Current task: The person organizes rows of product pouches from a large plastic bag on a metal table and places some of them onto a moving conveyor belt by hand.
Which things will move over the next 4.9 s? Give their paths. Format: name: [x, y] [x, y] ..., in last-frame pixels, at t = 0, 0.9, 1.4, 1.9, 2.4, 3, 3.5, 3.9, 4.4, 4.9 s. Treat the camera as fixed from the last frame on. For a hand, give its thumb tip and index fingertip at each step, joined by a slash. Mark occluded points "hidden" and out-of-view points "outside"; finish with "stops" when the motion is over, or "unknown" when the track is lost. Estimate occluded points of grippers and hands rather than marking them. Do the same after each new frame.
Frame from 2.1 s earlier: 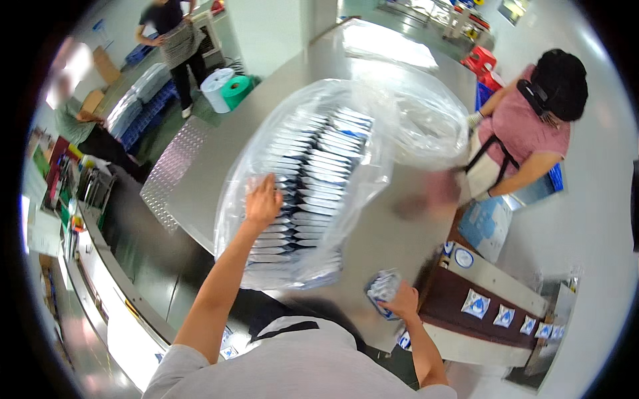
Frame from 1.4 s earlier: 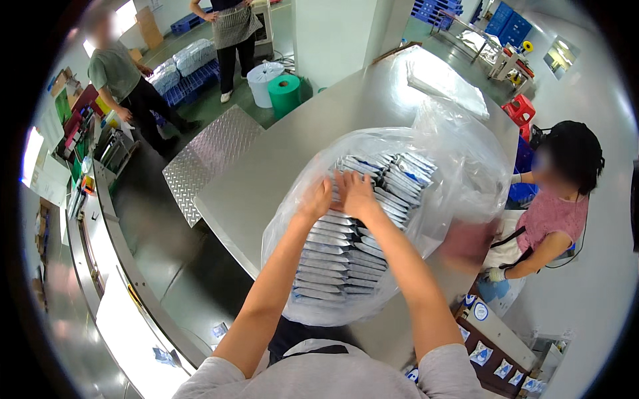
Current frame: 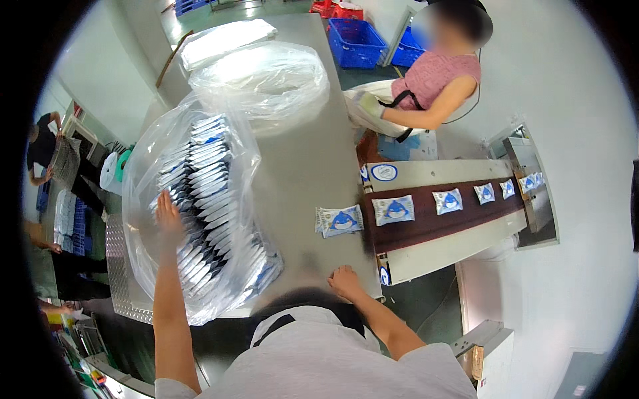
stack of blue-white pouches: [339, 220] [339, 220] [339, 220] [325, 242] [237, 152] [169, 169] [164, 170] stops
left hand: [173, 204]/[166, 190] [170, 209]/[163, 194] [170, 211]/[163, 196] [176, 210]/[166, 195] [169, 184]/[162, 173] [171, 182]/[161, 171] [177, 196]/[166, 182] [182, 217]/[168, 204] [182, 224]/[169, 210] [180, 225]/[168, 211]
right hand: [329, 280]/[338, 275] [357, 243]/[358, 242] [405, 215]/[401, 203] [342, 259]/[339, 226] [257, 179]/[262, 141] [181, 186]/[168, 161] [248, 175]/[248, 163] [330, 274]/[336, 271] [323, 276]/[332, 272] [405, 200]/[404, 196]

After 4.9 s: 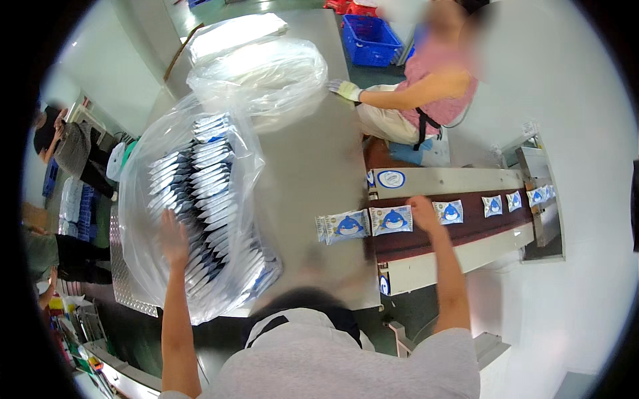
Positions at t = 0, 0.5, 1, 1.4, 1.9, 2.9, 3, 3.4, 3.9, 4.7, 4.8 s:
stack of blue-white pouches: [343, 226] [351, 226] [333, 253] [287, 166] [188, 142] [177, 141] stops
left hand: [182, 224]/[170, 209] [182, 227]/[170, 211] [190, 224]/[175, 209] [162, 131]/[158, 110] [158, 111]/[162, 105] [241, 327]/[240, 325] [249, 324]/[249, 323] [250, 316]/[249, 317] [248, 316]/[247, 321] [256, 324]/[255, 324] [258, 325]/[257, 324]
right hand: [410, 209]/[409, 205] [386, 229]/[377, 214] [343, 269]/[340, 236] [277, 203]/[293, 159] [197, 144]/[181, 123] [323, 286]/[329, 282] [319, 290]/[327, 286] [314, 289]/[323, 286] [315, 284]/[318, 281] [361, 230]/[352, 209] [349, 240]/[337, 213]

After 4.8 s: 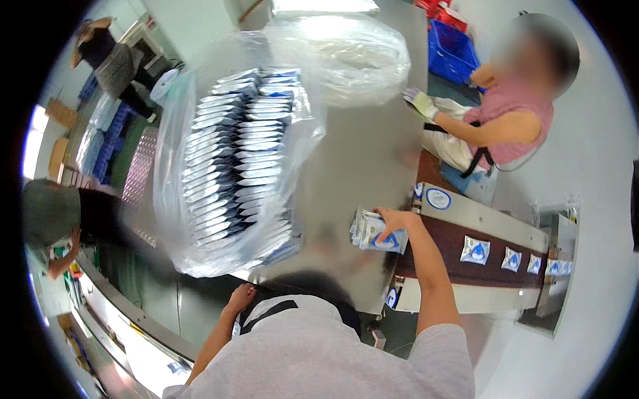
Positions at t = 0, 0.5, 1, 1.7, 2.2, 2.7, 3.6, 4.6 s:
stack of blue-white pouches: [378, 231] [349, 248] [253, 202] [270, 227] [256, 241] hidden hidden hidden
stack of blue-white pouches: hidden hidden hidden [379, 226] [379, 226] [379, 226] [379, 226] [358, 210]
left hand: [254, 292]/[252, 290] [269, 239]/[258, 223] [284, 259]/[284, 253] [287, 269]/[288, 263] [264, 217]/[265, 208] [268, 239]/[268, 214] [275, 254]/[267, 218] [285, 249]/[276, 219]
right hand: [377, 242]/[374, 211] [348, 256]/[360, 226] [270, 217]/[262, 176] [274, 240]/[262, 218] [266, 253]/[269, 226] [256, 255]/[260, 249] [459, 255]/[460, 241] [351, 237]/[373, 210]

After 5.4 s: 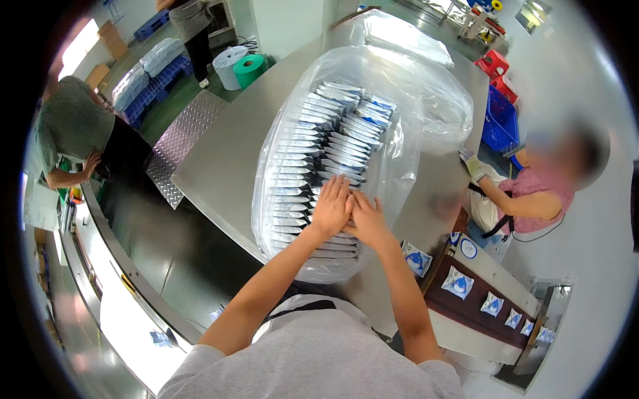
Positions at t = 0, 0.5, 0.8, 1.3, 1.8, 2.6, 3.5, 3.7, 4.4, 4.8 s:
stack of blue-white pouches: [415, 259] [415, 259] [415, 259] [415, 259] [415, 259] [396, 271] [349, 168] [343, 174] [350, 169] hidden
left hand: [351, 203]/[349, 185] [345, 208]/[344, 189] [342, 206]/[342, 188] [341, 206]/[343, 188] [341, 207]/[342, 189] [348, 213]/[345, 196] [358, 216]/[352, 195] [357, 218]/[350, 196] [370, 186]/[360, 162] [367, 187]/[358, 164]
right hand: [350, 220]/[354, 196] [368, 290]/[372, 291] [364, 290]/[367, 290] [364, 289]/[367, 290] [480, 292]/[483, 284] [403, 281]/[413, 256] [362, 188]/[366, 154] [358, 192]/[354, 159] [356, 195]/[360, 164] [397, 215]/[402, 205]

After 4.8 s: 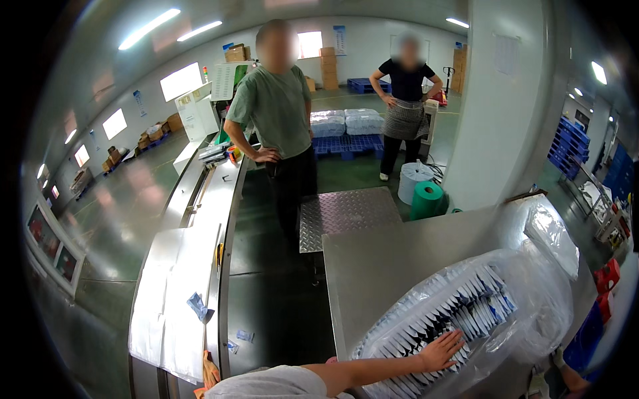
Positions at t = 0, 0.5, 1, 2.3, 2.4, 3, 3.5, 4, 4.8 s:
stack of blue-white pouches: hidden outside outside outside outside [467, 325] [463, 326] hidden hidden
left hand: [456, 359]/[464, 339] [455, 363]/[465, 343] [448, 355]/[459, 336] [444, 358]/[454, 336] [445, 358]/[455, 337] [454, 346]/[462, 329] [472, 328]/[478, 313] [466, 333]/[478, 316] [461, 328]/[474, 313]
right hand: [455, 391]/[464, 385] outside outside outside outside [454, 334]/[474, 315] [461, 344]/[466, 336] outside outside

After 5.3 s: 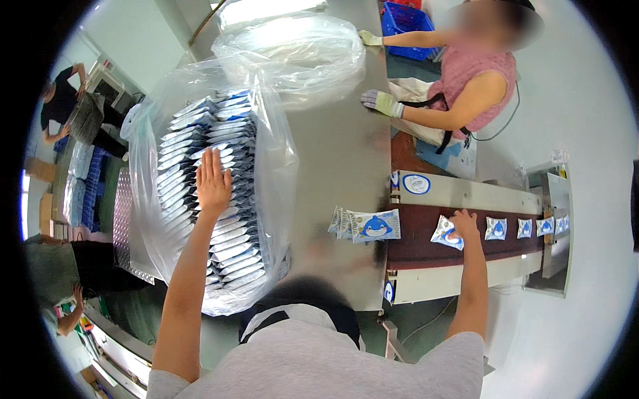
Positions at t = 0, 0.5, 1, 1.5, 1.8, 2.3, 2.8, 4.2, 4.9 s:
stack of blue-white pouches: [365, 225] [350, 235] [306, 170] [230, 126] [223, 128] stops
stack of blue-white pouches: hidden hidden hidden hidden [359, 226] [359, 226] [359, 226] [369, 223] [349, 216]
left hand: [226, 170]/[215, 149] [230, 171]/[217, 150] [240, 169]/[222, 149] [241, 171]/[223, 151] [240, 170]/[222, 150] [234, 168]/[220, 149] [232, 188]/[220, 167] [231, 202]/[219, 179] [242, 202]/[225, 180]
right hand: [449, 236]/[449, 220] [350, 249]/[349, 222] [305, 198]/[329, 154] [226, 143]/[229, 108] [246, 125]/[249, 105] [334, 278]/[341, 275] [328, 276]/[338, 275] [390, 225]/[388, 210] [340, 232]/[353, 204]

